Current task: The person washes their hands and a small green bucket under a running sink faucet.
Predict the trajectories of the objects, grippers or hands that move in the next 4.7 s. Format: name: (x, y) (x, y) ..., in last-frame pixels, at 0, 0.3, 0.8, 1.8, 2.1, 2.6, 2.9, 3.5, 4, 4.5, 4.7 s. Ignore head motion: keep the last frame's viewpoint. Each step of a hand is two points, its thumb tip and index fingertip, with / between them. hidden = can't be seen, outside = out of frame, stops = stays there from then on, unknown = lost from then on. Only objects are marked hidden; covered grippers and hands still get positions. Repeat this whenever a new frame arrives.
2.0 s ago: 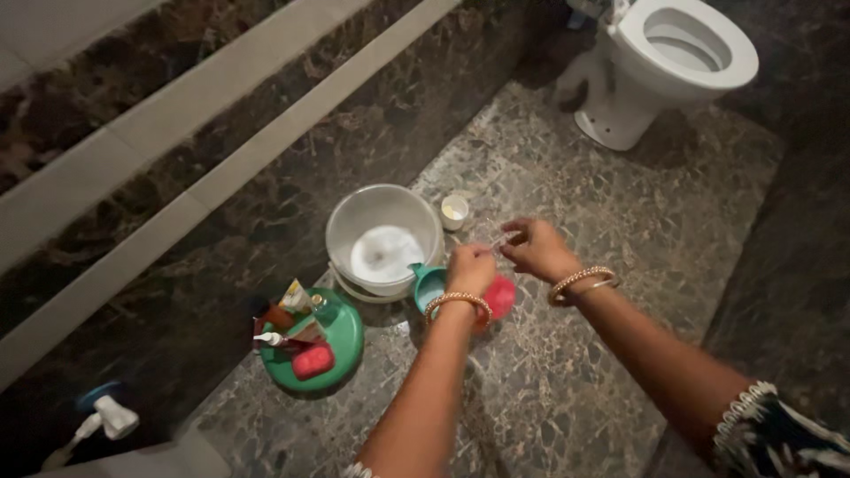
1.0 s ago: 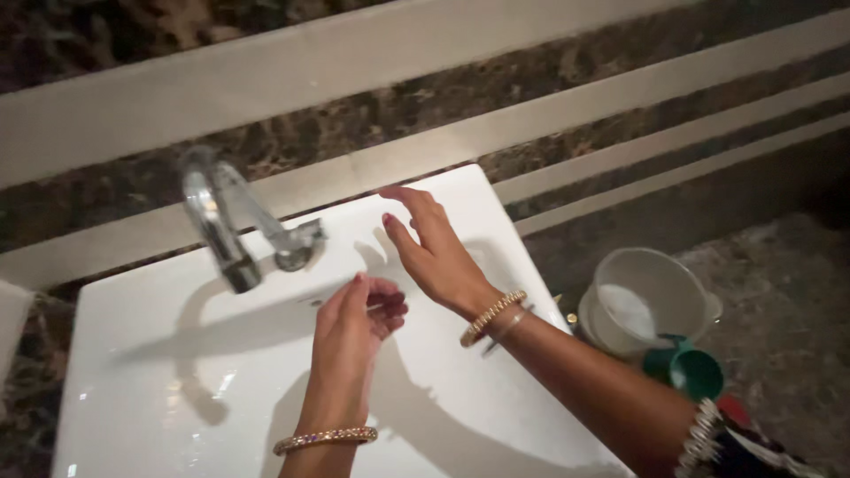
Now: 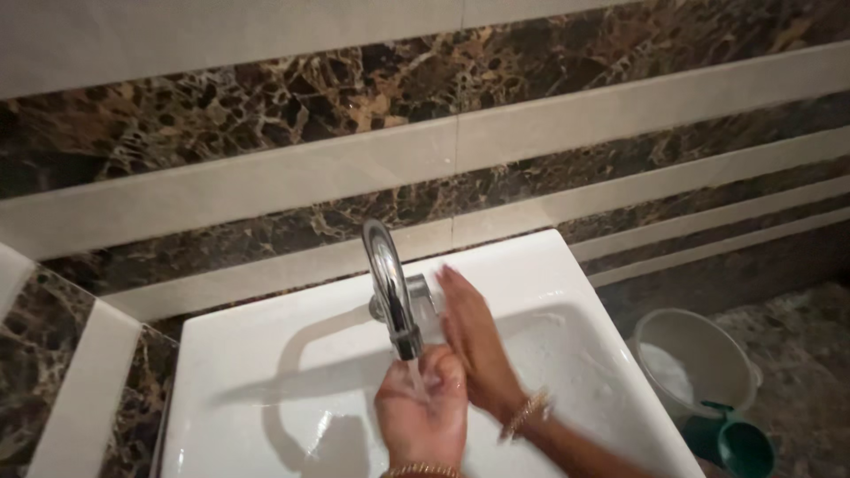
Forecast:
left hand: (403, 357)/(408, 361) (372, 307)/(402, 327) (390, 236)/(402, 228) (428, 348)/(425, 329) (399, 340)/(412, 311) (404, 338)/(428, 293) (432, 332)/(459, 309) (372, 323)/(387, 302) (399, 312)/(375, 273) (250, 331)/(186, 318) (323, 310)/(267, 293)
right hand: (447, 321)/(442, 279) (422, 352)/(414, 339) (351, 257)/(340, 227) (465, 280)/(454, 270) (412, 292)/(402, 291) (451, 322)/(447, 287) (454, 328)/(432, 290) (459, 355)/(435, 347) (387, 289)/(355, 272) (395, 301)/(358, 297) (416, 322)/(381, 313)

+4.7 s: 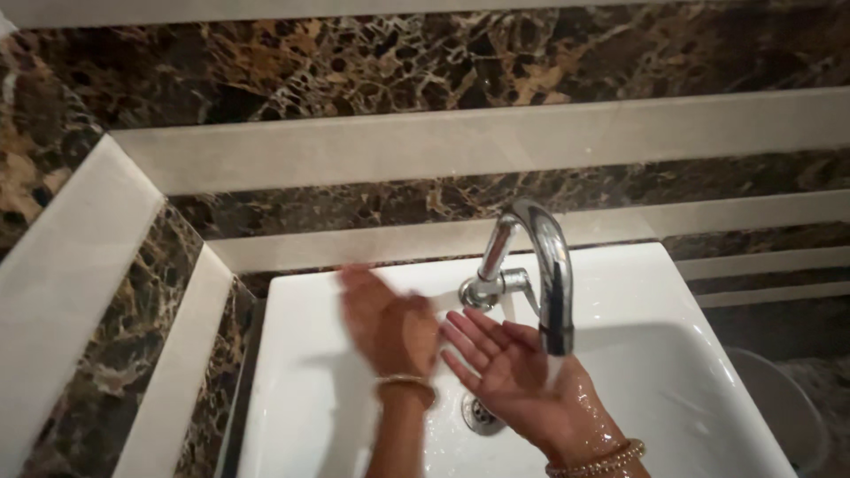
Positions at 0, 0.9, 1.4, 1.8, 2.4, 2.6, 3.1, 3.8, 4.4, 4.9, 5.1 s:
left hand: (406, 295)/(356, 270) (487, 296)/(493, 279) (473, 308)/(461, 277) (367, 316)/(345, 277) (464, 355)/(475, 338) (491, 387)/(517, 368) (483, 318)/(510, 297) (488, 306)/(488, 320) (478, 302)/(484, 302) (501, 313)/(498, 326) (490, 317)/(486, 333)
right hand: (511, 324)/(471, 309) (526, 341)/(509, 327) (476, 302)/(438, 281) (454, 290)/(416, 276) (532, 331)/(489, 325) (567, 333)/(540, 331) (495, 358)/(493, 305) (645, 329)/(638, 271) outside/(619, 423) outside/(594, 427) (564, 426)/(546, 374)

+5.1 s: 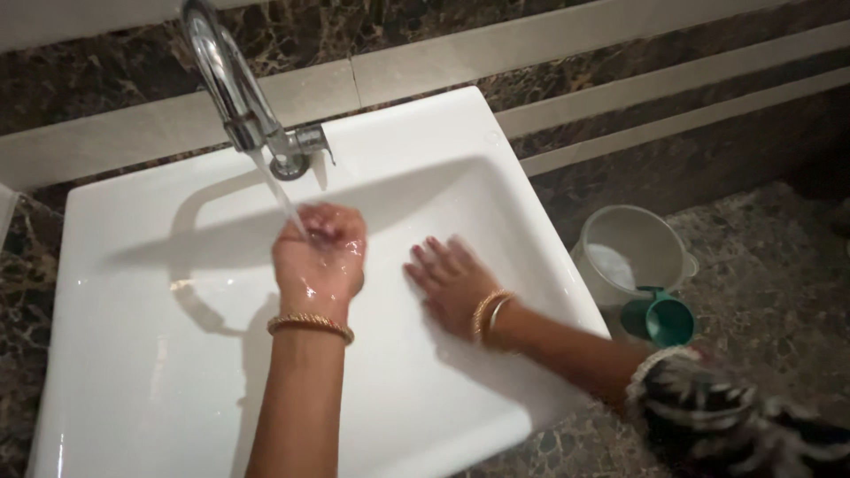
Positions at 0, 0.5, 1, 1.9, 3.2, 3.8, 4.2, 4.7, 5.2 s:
left hand: (311, 211)/(308, 228) (420, 368)/(427, 338) (311, 318)/(317, 297) outside/(204, 467) (301, 327)/(238, 288) (316, 318)/(325, 303) (201, 460)/(209, 410) (524, 358)/(510, 344) (339, 310)/(292, 266)
right hand: (425, 301)/(403, 261) (341, 289)/(349, 287) (298, 274)/(292, 277) (315, 261)/(324, 260) (348, 316)/(337, 312) (336, 257)/(341, 261) (343, 242)/(349, 242) (472, 338)/(466, 349) (538, 324)/(520, 313)

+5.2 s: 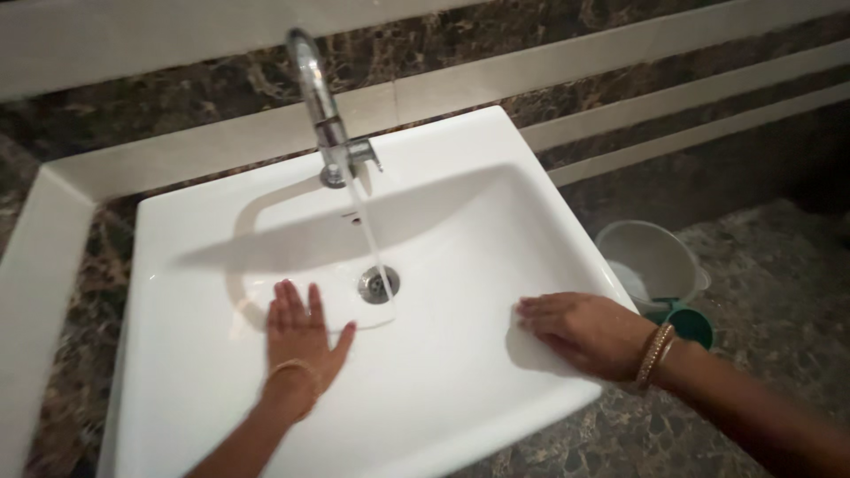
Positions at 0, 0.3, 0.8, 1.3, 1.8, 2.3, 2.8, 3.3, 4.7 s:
left hand: (353, 322)/(310, 281) (518, 287)/(485, 250) (452, 280)/(453, 242) (350, 311)/(358, 317) (326, 297)/(338, 305) (305, 202)/(347, 181) (321, 276)/(326, 288) (329, 241)/(329, 255) (478, 208)/(466, 213)
right hand: (540, 338)/(523, 328) (555, 282)/(543, 245) (470, 288)/(467, 255) (423, 272)/(415, 287) (404, 264)/(395, 281) (387, 192)/(382, 174) (407, 206)/(392, 176) (481, 196)/(491, 161) (603, 309)/(620, 286)

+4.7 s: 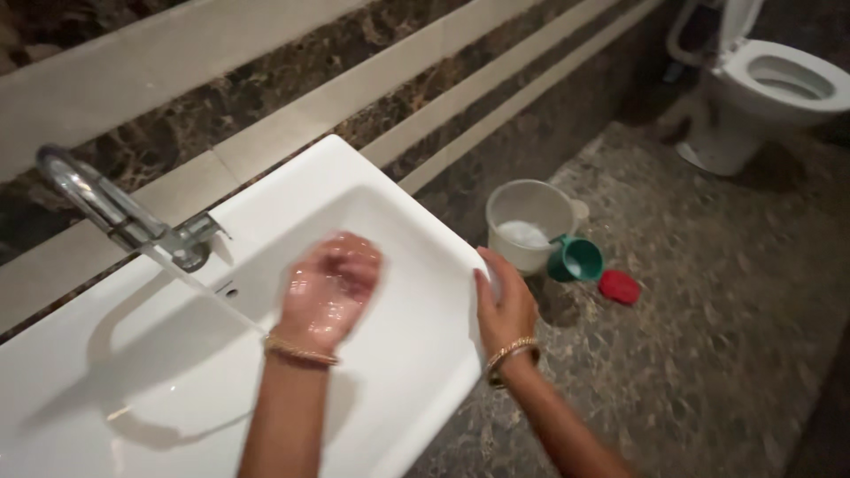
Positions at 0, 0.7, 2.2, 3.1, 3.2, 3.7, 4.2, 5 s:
left hand: (336, 240)/(327, 249) (221, 266)/(218, 267) (413, 318)/(392, 281) outside/(68, 466) outside/(91, 469) (60, 418)/outside (199, 320)/(205, 302) (230, 346)/(233, 338)
right hand: (478, 274)/(484, 249) (420, 355)/(429, 311) (388, 263)/(372, 226) (274, 344)/(283, 347) (213, 351)/(230, 349) (227, 308)/(189, 317) (163, 275)/(130, 294) (101, 292)/(94, 295)

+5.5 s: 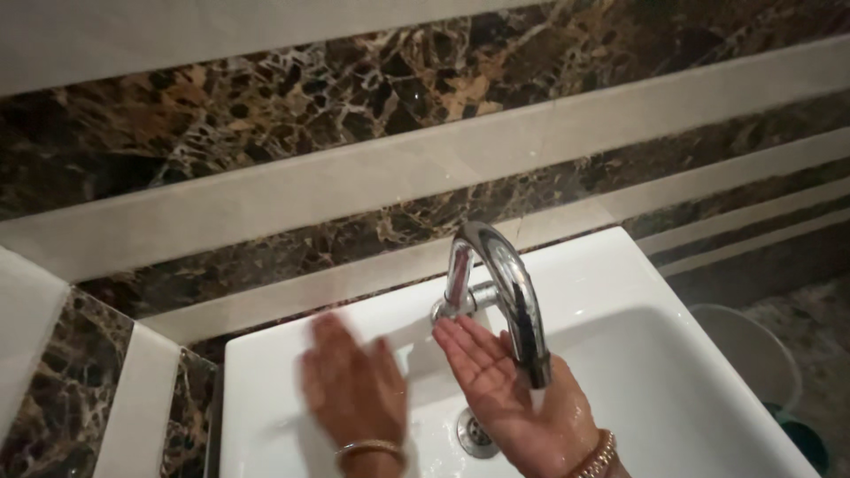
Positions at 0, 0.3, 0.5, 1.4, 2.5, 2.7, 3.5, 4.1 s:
left hand: (383, 341)/(334, 317) (458, 349)/(415, 307) (340, 348)/(276, 327) (478, 325)/(496, 288) (366, 399)/(369, 397) (386, 470)/(362, 403) (362, 435)/(384, 387) outside
right hand: (508, 338)/(463, 324) (467, 332)/(414, 304) (505, 333)/(459, 312) (529, 380)/(518, 304) (453, 386)/(446, 397) (476, 381)/(460, 393) (482, 349)/(501, 352) (470, 309)/(477, 310)

